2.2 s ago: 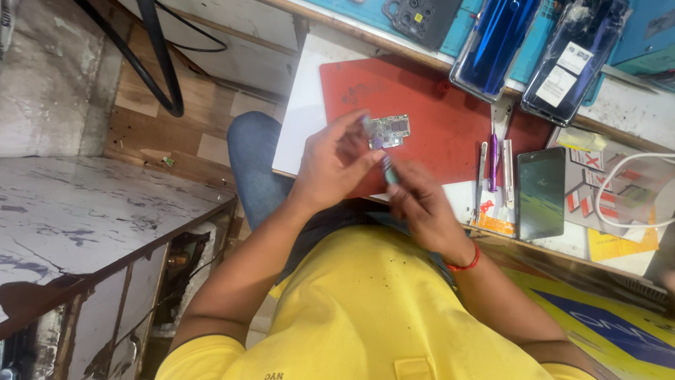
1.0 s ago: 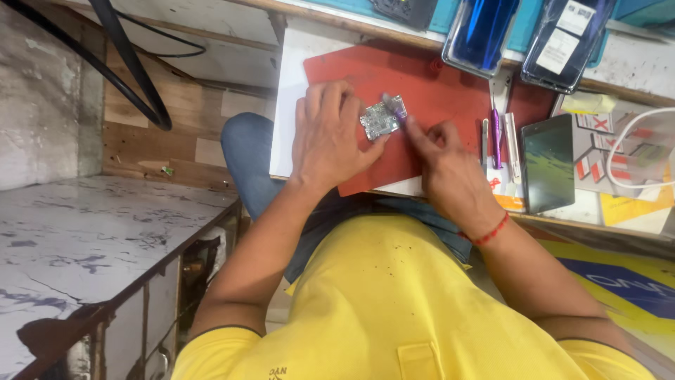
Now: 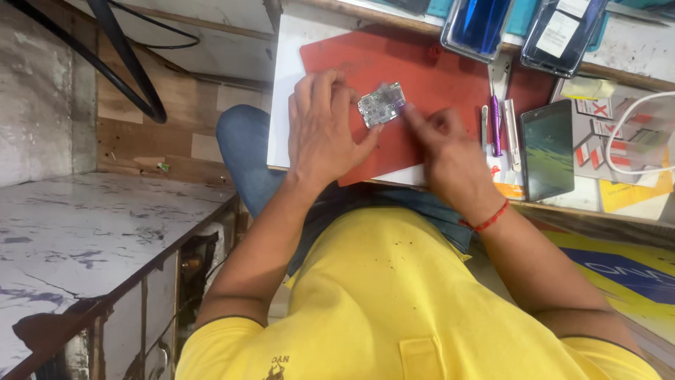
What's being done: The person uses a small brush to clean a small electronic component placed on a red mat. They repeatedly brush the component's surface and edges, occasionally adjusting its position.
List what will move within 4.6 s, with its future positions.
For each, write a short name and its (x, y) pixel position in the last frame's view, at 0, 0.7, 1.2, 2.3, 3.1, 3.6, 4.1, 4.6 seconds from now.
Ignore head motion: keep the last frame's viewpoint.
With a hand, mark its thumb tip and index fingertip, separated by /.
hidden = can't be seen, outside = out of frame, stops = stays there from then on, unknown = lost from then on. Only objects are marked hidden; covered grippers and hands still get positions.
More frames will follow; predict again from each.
small silver circuit board: (381, 106) (380, 106) (382, 115) (383, 119) (385, 109) (382, 117) stops
small purple-handled brush: (400, 103) (399, 98) (396, 107) (384, 114) (376, 124) (378, 129) (390, 121) (394, 101)
right hand: (432, 151)/(407, 115) (437, 144)/(410, 106) (429, 157)/(399, 119) (421, 155)/(393, 118) (421, 161)/(388, 122) (420, 153)/(387, 117) (421, 154)/(395, 116) (418, 146)/(397, 113)

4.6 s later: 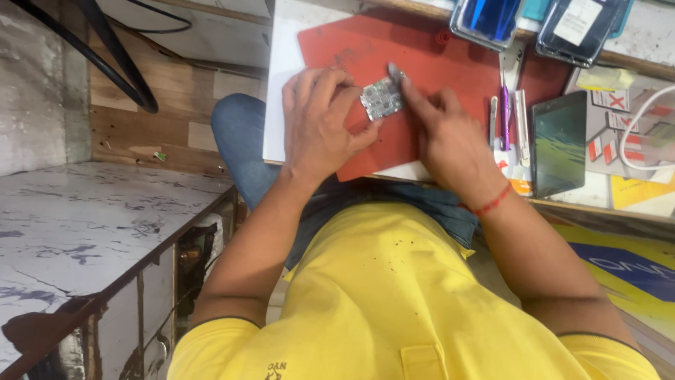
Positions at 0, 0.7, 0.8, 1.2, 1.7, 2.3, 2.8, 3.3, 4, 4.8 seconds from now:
small purple-handled brush: (400, 78) (392, 77) (396, 98) (396, 103) (400, 96) (408, 98) (390, 105) (400, 89) (398, 96) (403, 70)
right hand: (423, 129)/(403, 91) (428, 136)/(403, 94) (428, 135)/(402, 90) (418, 135)/(395, 93) (432, 132)/(408, 95) (432, 130)/(414, 91) (425, 142)/(400, 103) (429, 138)/(400, 95) (430, 129)/(400, 91) (432, 131)/(407, 91)

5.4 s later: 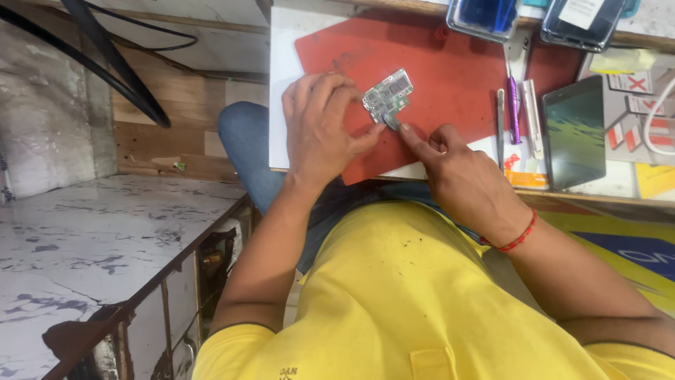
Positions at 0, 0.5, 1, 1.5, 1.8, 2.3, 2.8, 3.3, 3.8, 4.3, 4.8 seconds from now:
small purple-handled brush: (397, 126) (378, 85) (399, 72) (391, 69) (385, 90) (401, 75) (381, 100) (387, 89) (381, 110) (399, 98) (381, 107)
right hand: (429, 151)/(397, 113) (420, 140)/(391, 102) (430, 127)/(399, 93) (425, 122)/(397, 82) (421, 133)/(391, 98) (427, 109)/(406, 74) (421, 132)/(392, 100) (425, 128)/(394, 93) (426, 156)/(392, 117) (428, 122)/(404, 84) (423, 129)/(393, 96)

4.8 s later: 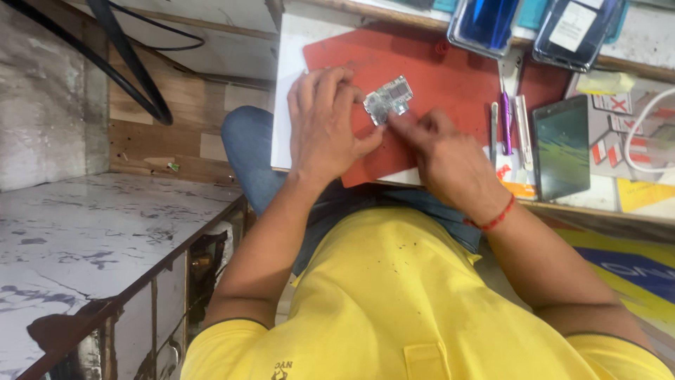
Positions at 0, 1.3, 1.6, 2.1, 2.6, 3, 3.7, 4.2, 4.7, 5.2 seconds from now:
small purple-handled brush: (386, 114) (391, 104) (386, 92) (393, 107) (394, 89) (389, 111) (409, 105) (402, 104) (399, 109) (392, 104)
right hand: (425, 137)/(398, 104) (422, 134)/(398, 98) (418, 137)/(394, 102) (434, 160)/(402, 119) (427, 140)/(397, 100) (430, 147)/(402, 110) (440, 142)/(415, 102) (435, 140)/(411, 104) (430, 143)/(408, 110) (425, 145)/(399, 109)

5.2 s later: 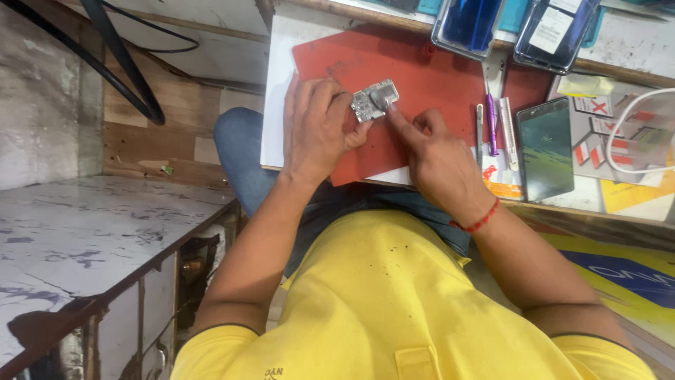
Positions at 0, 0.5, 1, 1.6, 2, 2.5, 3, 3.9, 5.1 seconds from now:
small purple-handled brush: (384, 104) (376, 119) (391, 101) (377, 119) (387, 93) (389, 91) (384, 90) (381, 131) (385, 106)
left hand: (365, 125)/(347, 102) (365, 128)/(350, 99) (368, 132)/(346, 103) (370, 131)/(350, 106) (370, 134)/(349, 107) (371, 132)/(350, 109) (368, 131)/(350, 101) (371, 137)/(354, 93) outside/(384, 363)
right hand: (416, 145)/(391, 110) (407, 145)/(382, 113) (416, 146)/(392, 110) (414, 148)/(387, 114) (418, 142)/(392, 106) (420, 139)/(396, 104) (416, 141)/(392, 110) (416, 157)/(383, 121) (419, 142)/(396, 110)

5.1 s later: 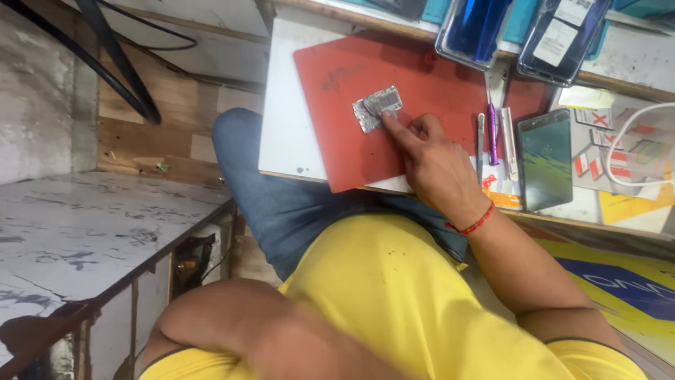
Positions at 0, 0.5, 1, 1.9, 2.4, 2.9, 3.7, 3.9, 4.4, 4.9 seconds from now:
small purple-handled brush: (378, 112) (378, 114) (373, 107) (376, 107) (375, 107) (373, 108) (387, 96) (395, 86) (392, 84) (395, 89)
left hand: outside/(377, 378) outside outside unknown
right hand: (411, 148)/(388, 117) (402, 145)/(384, 117) (399, 140)/(381, 114) (397, 138)/(383, 113) (397, 139)/(381, 114) (397, 139)/(382, 112) (417, 144)/(392, 110) (420, 137)/(396, 103) (421, 140)/(397, 107) (422, 149)/(399, 112)

